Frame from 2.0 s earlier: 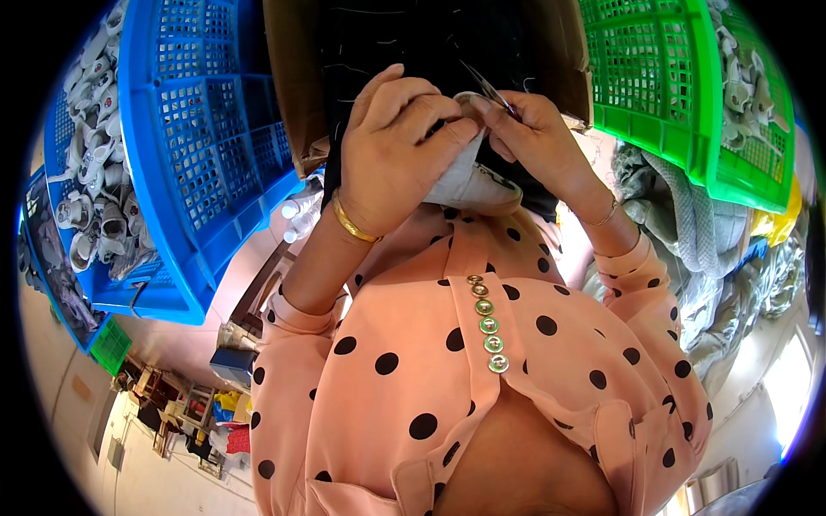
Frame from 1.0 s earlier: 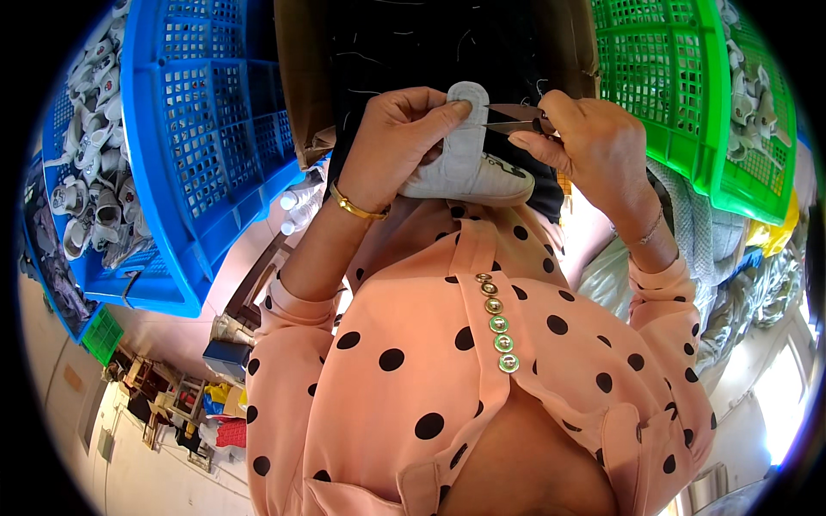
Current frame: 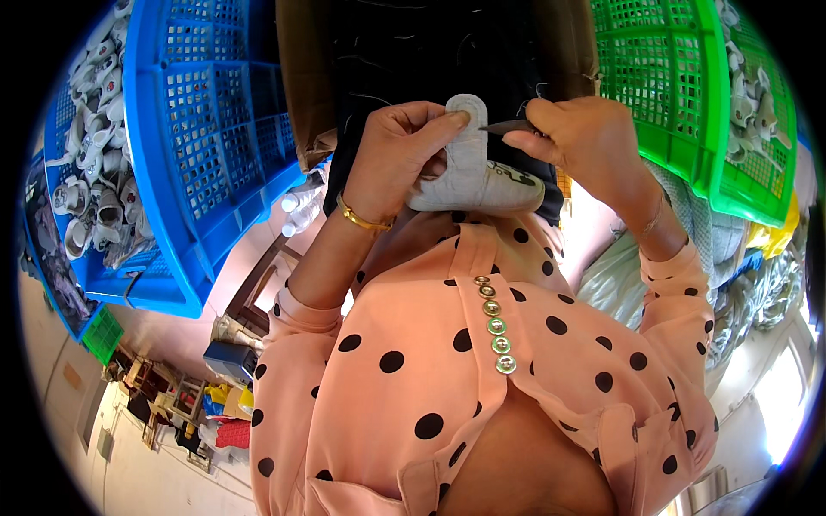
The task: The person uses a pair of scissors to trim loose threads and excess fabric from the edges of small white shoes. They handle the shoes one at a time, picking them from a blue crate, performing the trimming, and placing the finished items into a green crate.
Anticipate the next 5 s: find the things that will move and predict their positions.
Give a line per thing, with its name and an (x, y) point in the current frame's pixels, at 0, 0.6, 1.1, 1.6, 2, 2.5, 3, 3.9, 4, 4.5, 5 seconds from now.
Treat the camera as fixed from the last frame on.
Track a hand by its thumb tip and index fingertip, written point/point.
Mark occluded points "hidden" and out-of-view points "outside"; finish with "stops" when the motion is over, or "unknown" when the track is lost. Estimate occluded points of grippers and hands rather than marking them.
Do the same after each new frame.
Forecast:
small white shoe with tractor print: (472, 183) (479, 183) (473, 180) (478, 179) (478, 176) (468, 176) (474, 175) (468, 167) (468, 167) (472, 155) (467, 105)
small thread-snipping scissors: (514, 128) (500, 102) (496, 88) (516, 102) (507, 124) (501, 97) (511, 99) (493, 113) (495, 94) (531, 70) (559, 43)
left hand: (461, 116)/(464, 125) (468, 132)/(468, 113) (456, 135)/(459, 116) (462, 123)/(459, 115) (462, 120)/(459, 112) (408, 100)/(417, 94) (457, 132)/(445, 125) (410, 115)/(413, 122) (372, 106)/(378, 100) (447, 118)/(447, 122) (420, 99)/(426, 88)
right hand: (514, 136)/(554, 129) (482, 115)/(490, 133) (480, 105)/(492, 129) (504, 120)/(531, 111) (511, 140)/(555, 130) (480, 110)/(493, 124) (487, 113)/(506, 117) (485, 128)/(519, 121) (491, 115)/(506, 114) (505, 84)/(507, 87) (545, 59)/(534, 55)

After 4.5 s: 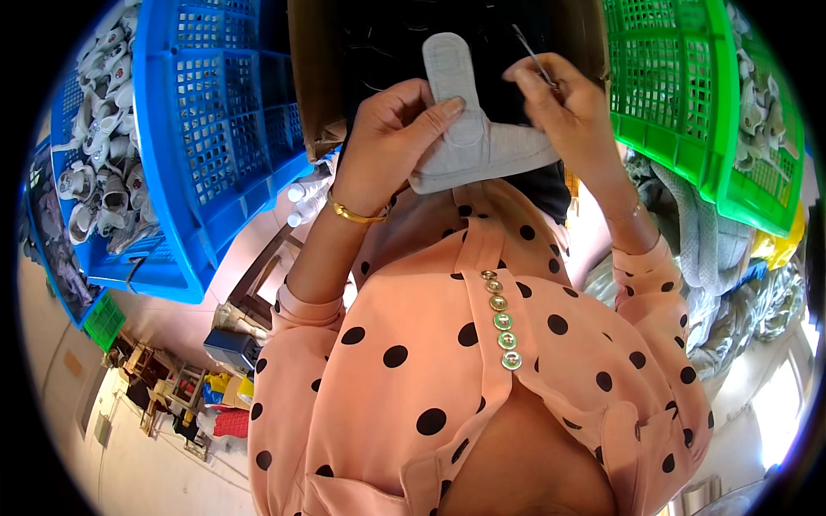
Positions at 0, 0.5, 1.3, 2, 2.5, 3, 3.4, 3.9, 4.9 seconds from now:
small white shoe with tractor print: (480, 148) (476, 98) (475, 80) (497, 104) (483, 90) (479, 64) (479, 57) (468, 60) (463, 43)
small thread-snipping scissors: (541, 66) (569, 39) (577, 79) (596, 111) (602, 111) (532, 143) (524, 139) (521, 137) (615, 68)
left hand: (456, 111)/(456, 115) (430, 90)/(435, 79) (448, 153)/(446, 133) (398, 181)/(393, 172) (469, 171)/(477, 157) (477, 159)/(481, 146) (477, 154)/(482, 147) (481, 157)/(484, 147) (463, 143)/(469, 102)
right hand: (515, 79)/(517, 82) (555, 55)/(544, 51) (545, 89)/(550, 46) (566, 122)/(567, 92) (568, 119)/(578, 79) (524, 164)/(566, 151) (518, 162)/(570, 147) (517, 164)/(567, 156) (583, 59)/(592, 52)

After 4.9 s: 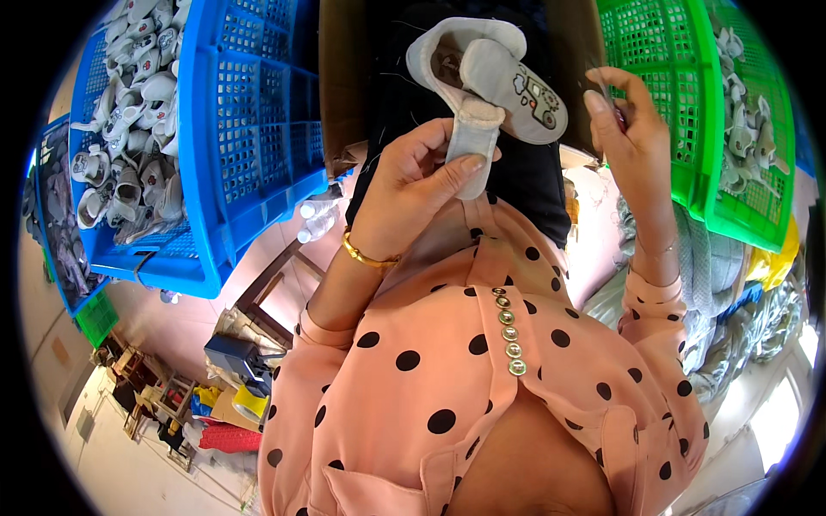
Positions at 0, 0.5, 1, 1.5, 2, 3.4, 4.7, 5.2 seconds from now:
small white shoe with tractor print: (485, 77) (480, 60) (463, 70) (468, 73) (476, 74) (478, 122) (447, 148) (457, 142)
small thread-snipping scissors: (610, 101) (565, 81) (597, 82) (522, 134) (562, 99) (557, 169) (486, 141) (491, 142)
left hand: (481, 164)/(487, 130) (490, 169)/(501, 113) (474, 145)/(480, 122) (484, 153)/(491, 127) (489, 160)/(498, 137) (494, 187)/(474, 138) (438, 190)/(445, 179) (442, 156)/(440, 153)
right hand: (584, 94)/(592, 87) (561, 88)/(545, 116) (577, 106)/(588, 100) (516, 161)/(572, 150) (534, 141)/(561, 126) (529, 173)/(542, 132) (468, 165)/(470, 179) (471, 161)/(472, 176)

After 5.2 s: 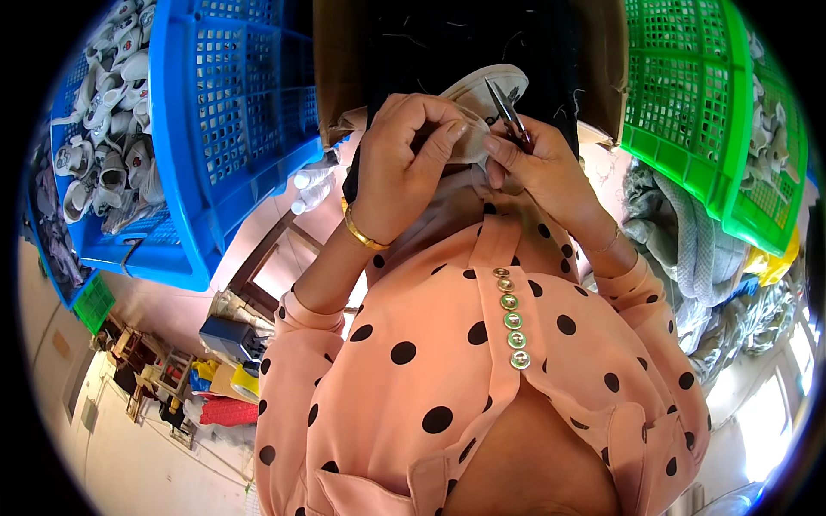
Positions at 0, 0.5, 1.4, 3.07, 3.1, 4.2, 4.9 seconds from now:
small white shoe with tractor print: (472, 114) (482, 114) (452, 117) (473, 210) (473, 210) (473, 205) (466, 203)
small thread-snipping scissors: (510, 116) (524, 127) (496, 141) (491, 165) (491, 164) (463, 124) (516, 148)
left hand: (456, 129)/(454, 125) (464, 102)/(464, 104) (408, 111)/(330, 48) (443, 179)/(451, 165) (443, 179)/(452, 165) (450, 179)/(458, 168) (451, 167)/(458, 162)
right hand: (487, 136)/(487, 151) (519, 146)/(547, 133) (503, 146)/(486, 112) (490, 187)/(522, 159) (490, 188)/(521, 160) (489, 131)/(493, 105) (480, 158)/(486, 144)

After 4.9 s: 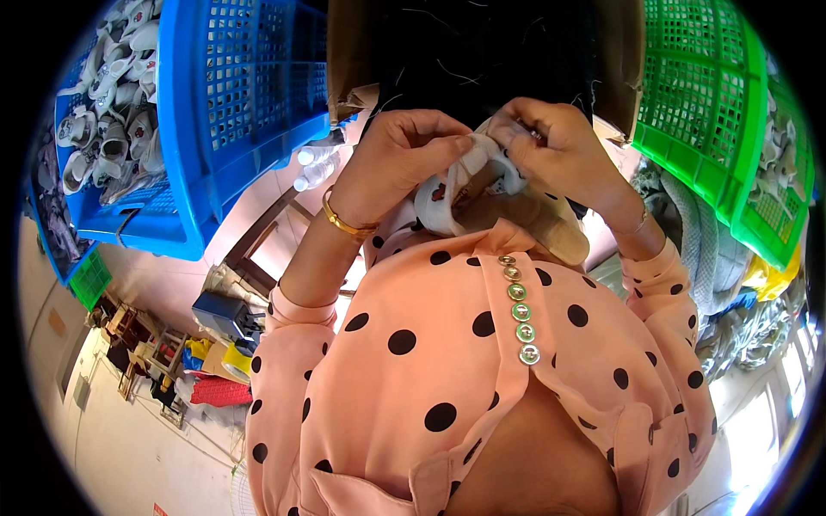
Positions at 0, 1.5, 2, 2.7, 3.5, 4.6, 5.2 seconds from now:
small white shoe with tractor print: (478, 183) (482, 186) (484, 187) (484, 187) (515, 97) (510, 122) (534, 136)
small thread-snipping scissors: (533, 132) (515, 142) (512, 143) (483, 110) (558, 45) (588, 109) (577, 136)
left hand: (466, 144)/(472, 141) (451, 141)/(465, 136) (453, 144)/(467, 138) (469, 156)/(478, 146) (483, 58)/(495, 36) (482, 114)/(474, 80) (522, 138)/(526, 118)
right hand: (495, 138)/(501, 125) (506, 163)/(549, 144) (512, 163)/(550, 146) (512, 117)/(515, 95) (535, 61)/(553, 69) (556, 111)/(557, 124) (569, 148)/(602, 145)

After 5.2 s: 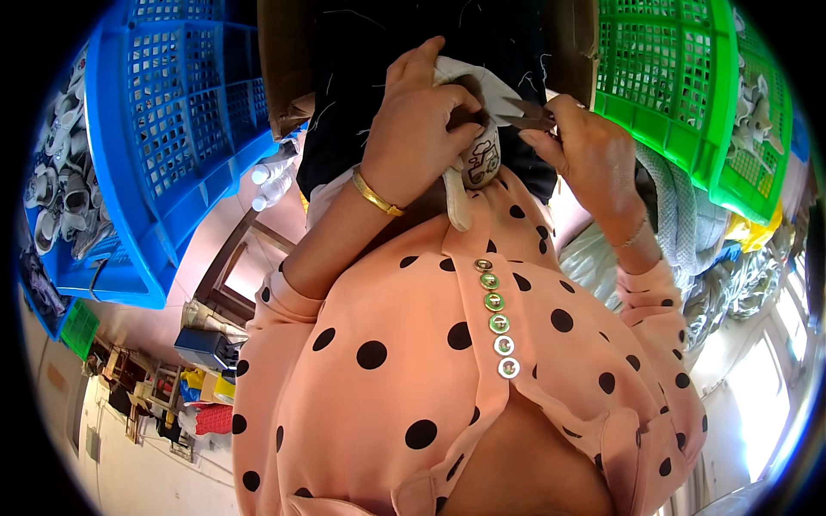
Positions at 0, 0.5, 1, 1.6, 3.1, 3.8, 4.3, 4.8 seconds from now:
small white shoe with tractor print: (483, 123) (479, 127) (478, 127) (475, 114) (446, 135) (463, 156) stops
small thread-snipping scissors: (529, 116) (502, 118) (496, 115) (525, 64) (526, 110) (510, 81) (532, 93) (499, 96)
left hand: (469, 127)/(471, 105) (462, 126)/(461, 116) (463, 126)/(461, 116) (446, 120)/(459, 109) (440, 87)/(432, 80) (471, 126)/(467, 104) (472, 112)/(466, 103) (463, 113)/(463, 105)
right hand: (521, 131)/(557, 122) (513, 129)/(541, 121) (510, 127)/(531, 117) (505, 88)/(521, 74) (507, 129)/(515, 123) (508, 99)/(518, 102) (530, 110)/(574, 102) (524, 109)/(542, 97)

